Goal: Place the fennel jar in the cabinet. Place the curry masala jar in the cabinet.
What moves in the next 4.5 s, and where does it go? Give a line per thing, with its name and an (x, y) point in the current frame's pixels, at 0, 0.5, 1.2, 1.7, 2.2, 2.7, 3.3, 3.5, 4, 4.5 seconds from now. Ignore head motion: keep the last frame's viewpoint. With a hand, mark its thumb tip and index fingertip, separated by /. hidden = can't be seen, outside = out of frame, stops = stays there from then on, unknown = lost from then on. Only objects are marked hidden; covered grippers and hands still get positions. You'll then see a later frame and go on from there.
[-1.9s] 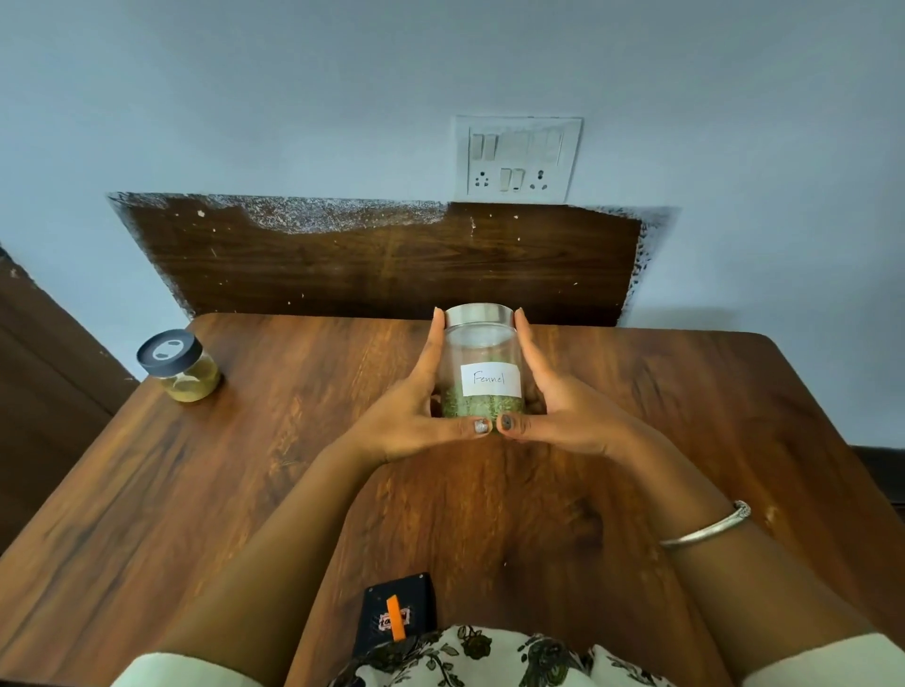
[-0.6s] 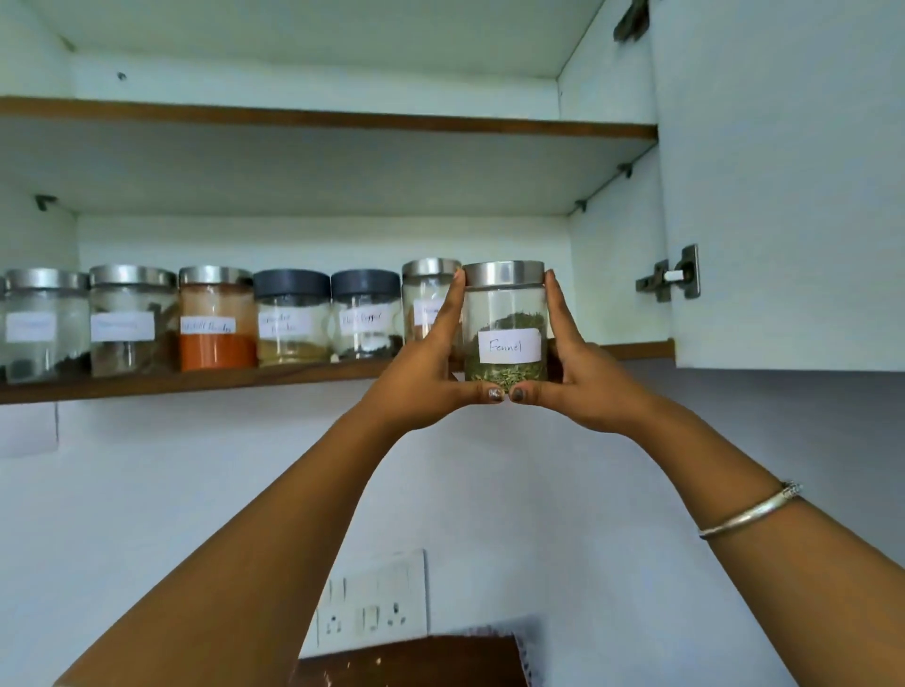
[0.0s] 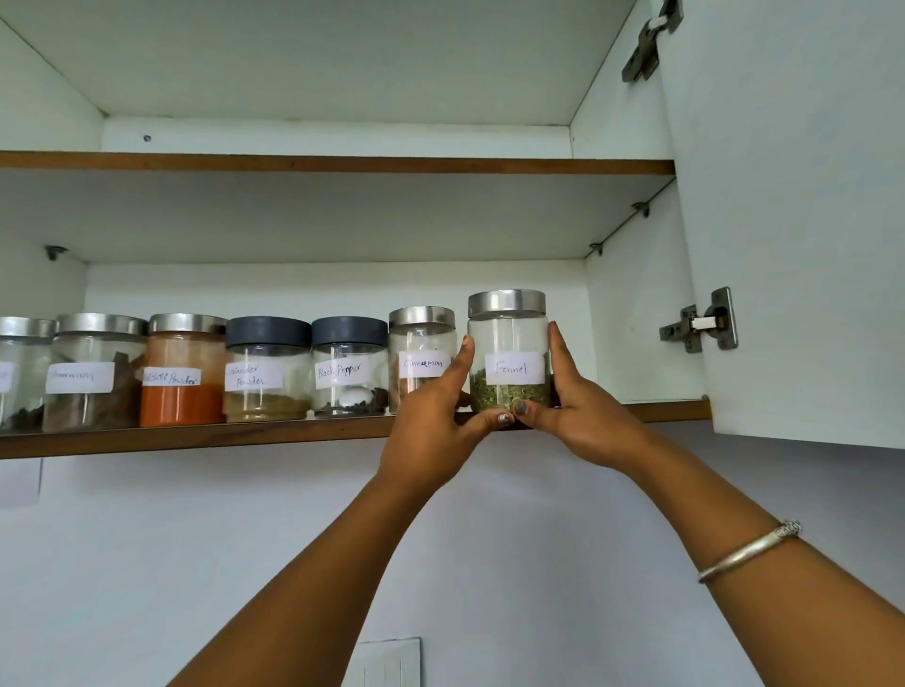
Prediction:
left hand: (508, 409)/(467, 327) (476, 396)/(471, 403) (418, 533)/(419, 447) outside outside outside outside outside outside outside
right hand: (509, 403)/(547, 317) (509, 400)/(530, 394) (408, 531)/(435, 439) outside outside outside outside outside outside outside

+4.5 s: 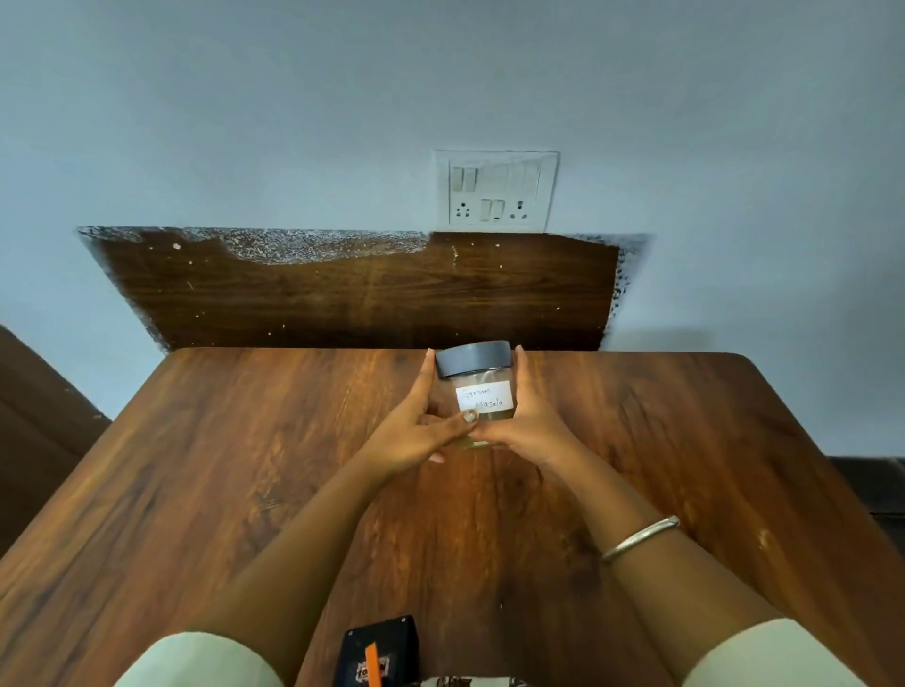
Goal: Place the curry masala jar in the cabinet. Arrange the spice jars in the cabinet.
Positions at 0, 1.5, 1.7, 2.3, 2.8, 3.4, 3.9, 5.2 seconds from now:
garam masala jar with grey lid: (478, 390) outside outside outside outside outside outside hidden
left hand: (473, 414)/(430, 347) (728, 42)/outside outside outside outside outside outside outside
right hand: (456, 433)/(515, 346) (723, 63)/outside outside outside outside outside outside outside

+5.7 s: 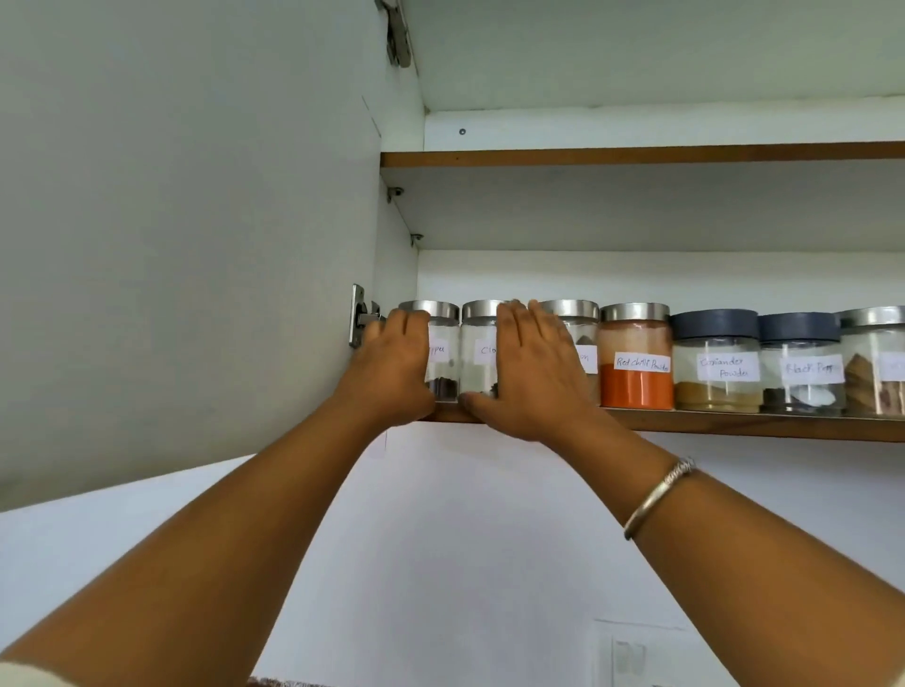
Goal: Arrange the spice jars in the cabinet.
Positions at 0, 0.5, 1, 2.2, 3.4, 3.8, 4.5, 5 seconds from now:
black pepper jar with steel lid: (436, 351) (429, 353) (436, 356) (443, 368) (441, 348) stops
cinnamon bark jar with steel lid: (575, 344) (575, 344) (575, 344) (575, 344) (575, 344) (568, 355) (547, 361) (540, 367)
red chilli powder jar with steel lid: (635, 356) (635, 356) (635, 356) (635, 356) (635, 356) (634, 359) (603, 363) (588, 367)
left hand: (444, 396)/(426, 314) (405, 318)/(422, 313) (421, 308)/(433, 315) (437, 340)/(433, 344) (521, 294)/(522, 269) (584, 305)/(579, 291) (534, 313)/(547, 312) (524, 321)/(538, 323)
right hand: (459, 389)/(501, 297) (508, 311)/(494, 308) (510, 294)/(498, 305) (468, 338)/(473, 342) (529, 261)/(533, 275) (614, 311)/(623, 308) (593, 314)/(603, 314) (594, 334)/(599, 337)

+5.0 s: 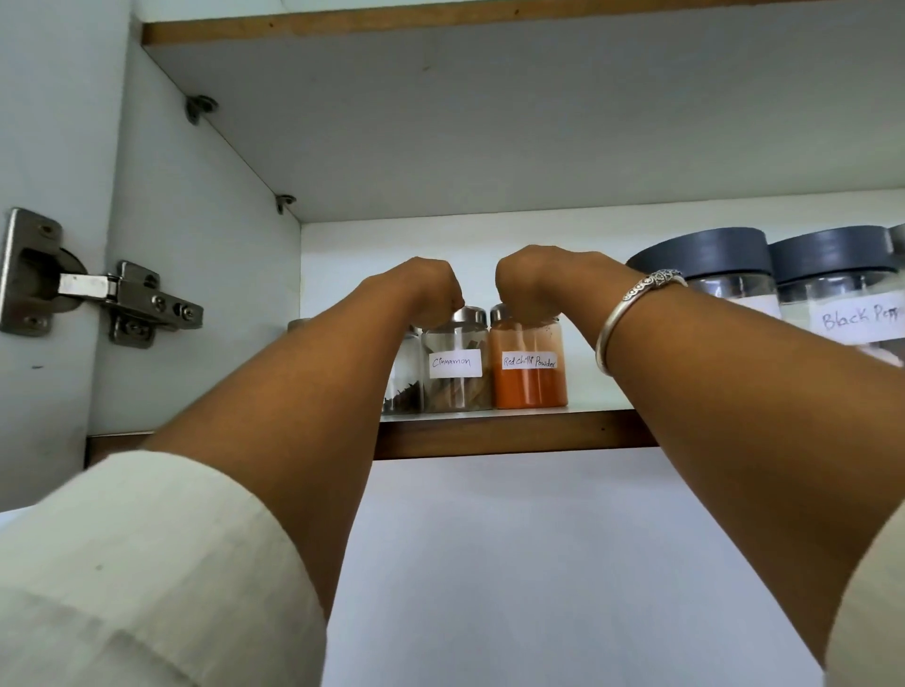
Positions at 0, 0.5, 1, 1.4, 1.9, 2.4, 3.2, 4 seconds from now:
coriander powder jar with grey lid: (711, 276) (711, 276) (711, 276) (711, 276) (822, 297) (724, 325) (615, 353) (623, 327)
black pepper jar with grey lid: (844, 295) (844, 295) (844, 295) (844, 295) (814, 322) (752, 333) (669, 348) (671, 364)
left hand: (434, 298)/(457, 303) (440, 309)/(443, 314) (467, 324)/(466, 280) (562, 289)/(553, 267) (723, 264)/(708, 251) (670, 274)/(664, 285) (585, 317)/(590, 327) (650, 331)/(637, 257)
right hand: (530, 308)/(535, 309) (519, 311)/(533, 318) (516, 320)/(489, 254) (569, 250)/(560, 229) (816, 227)/(818, 237) (799, 257)/(749, 265) (692, 319)/(696, 328) (682, 324)/(633, 268)

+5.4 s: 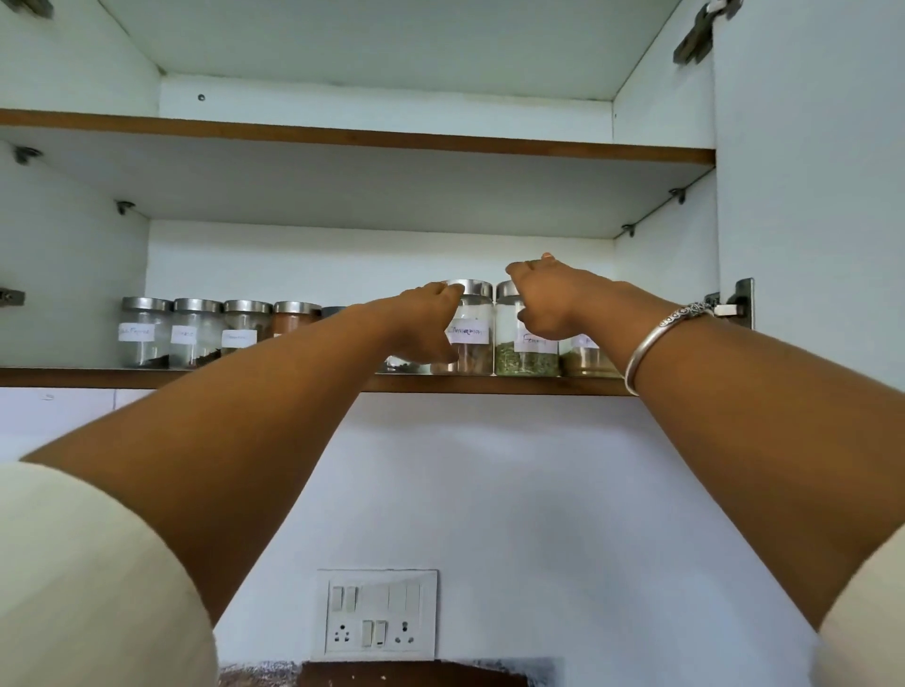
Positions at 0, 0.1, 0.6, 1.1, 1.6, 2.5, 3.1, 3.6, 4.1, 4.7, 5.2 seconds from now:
fennel jar with steel lid: (526, 334) (526, 334) (529, 331) (514, 337) (495, 342) (490, 349) (491, 338) stops
garam masala jar with grey lid: (587, 353) (587, 353) (587, 353) (587, 353) (587, 353) (587, 353) (587, 353) (586, 336) (562, 339) (546, 346) (541, 346)
cinnamon stick jar with steel lid: (465, 329) (465, 329) (465, 335) (456, 334) (449, 338) stops
left hand: (457, 355)/(458, 277) (467, 361)/(467, 284) (467, 305)/(474, 288) (452, 285)/(470, 279) (445, 307)/(447, 311) (438, 318)/(449, 317) (472, 340)/(470, 334) (503, 344)/(485, 376) stops
right hand: (530, 308)/(515, 271) (533, 310)/(521, 273) (539, 294)/(527, 280) (517, 294)/(519, 299) (502, 314)/(501, 316) (509, 338)/(509, 338) (485, 327)/(483, 327) (565, 275)/(572, 271) (569, 311)/(558, 304) (556, 322)/(553, 324) (557, 319)/(550, 320)

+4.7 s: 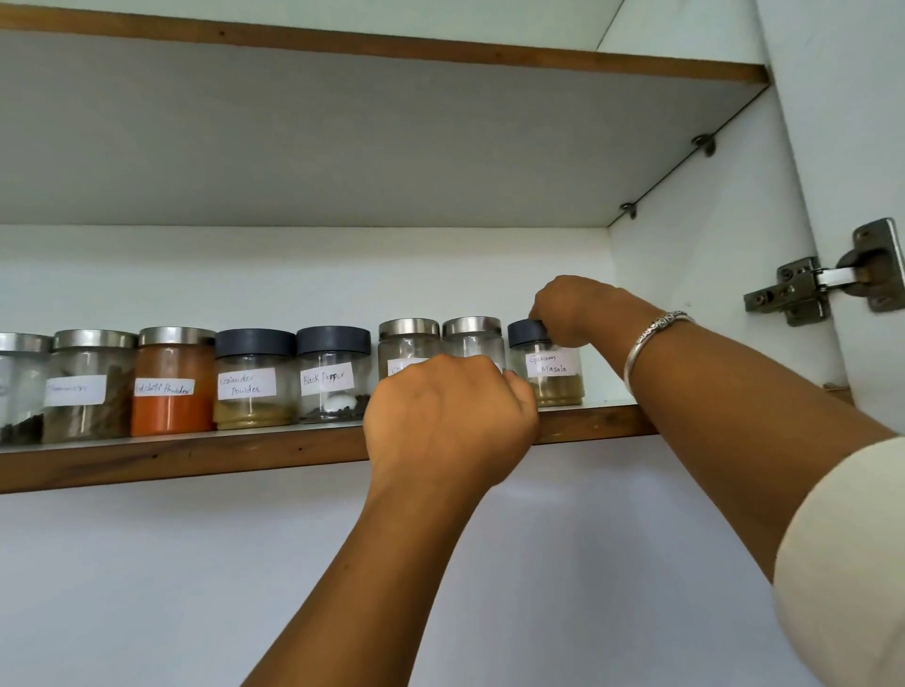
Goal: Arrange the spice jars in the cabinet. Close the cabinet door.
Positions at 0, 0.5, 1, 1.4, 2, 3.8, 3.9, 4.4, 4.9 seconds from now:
left hand: (503, 352)/(477, 412) (501, 353)/(477, 411) (502, 356)/(476, 412) (498, 363)/(476, 409) (512, 484)/(474, 422) unknown
right hand: (557, 330)/(552, 334) (558, 325)/(547, 329) (557, 329)/(542, 327) (536, 378)/(535, 393) (499, 484)/(531, 431) unknown

